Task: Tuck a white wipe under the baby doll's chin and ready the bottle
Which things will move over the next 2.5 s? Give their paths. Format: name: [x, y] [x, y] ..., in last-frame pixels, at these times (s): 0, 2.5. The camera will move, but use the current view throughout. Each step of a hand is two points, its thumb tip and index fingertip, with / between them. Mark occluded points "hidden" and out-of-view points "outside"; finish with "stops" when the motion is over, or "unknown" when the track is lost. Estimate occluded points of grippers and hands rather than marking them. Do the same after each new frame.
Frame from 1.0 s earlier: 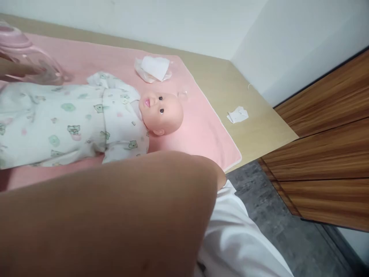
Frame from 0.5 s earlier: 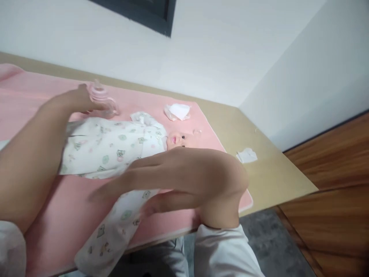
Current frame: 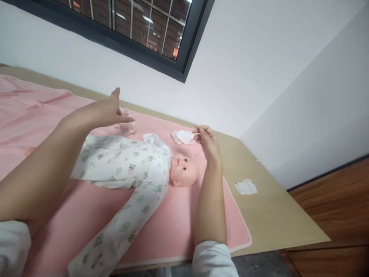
baby doll in white printed pajamas: [128, 162] [131, 173]
left hand: [134, 121]/[116, 87] [200, 138]/[196, 162]
right hand: [200, 127]/[196, 129] [164, 157]/[169, 147]

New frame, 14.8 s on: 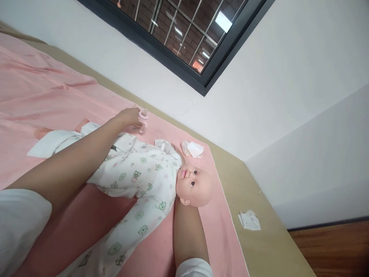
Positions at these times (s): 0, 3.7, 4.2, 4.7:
baby doll in white printed pajamas: [131, 169] [139, 176] stops

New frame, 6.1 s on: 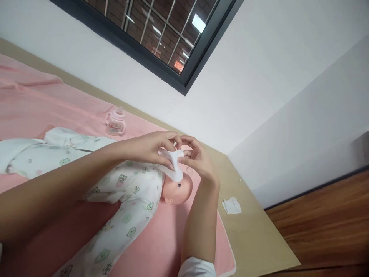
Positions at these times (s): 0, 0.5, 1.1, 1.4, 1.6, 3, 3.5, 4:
white wipe: [172, 163] [165, 167] [166, 178] [166, 179] [167, 179] [165, 175] [166, 174] [170, 171]
left hand: [177, 166]/[177, 165] [168, 163]/[162, 163] [166, 173]/[163, 170] [167, 173]/[163, 171] [168, 174]/[164, 171] [167, 170]/[163, 168] [169, 169]/[164, 169] [167, 169]/[172, 171]
right hand: [176, 160]/[179, 139] [183, 150]/[183, 141] [174, 163]/[175, 159] [175, 163]/[177, 159] stops

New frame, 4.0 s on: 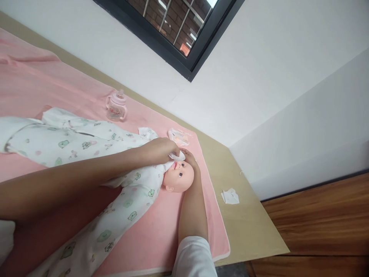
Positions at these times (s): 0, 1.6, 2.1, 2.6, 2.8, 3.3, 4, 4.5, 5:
white wipe: [172, 160] [173, 167] [175, 162] [175, 158] [175, 157] [175, 153] [173, 169] [175, 166] [174, 163]
left hand: [169, 158]/[174, 160] [162, 160]/[178, 168] [166, 159]/[176, 164] unknown

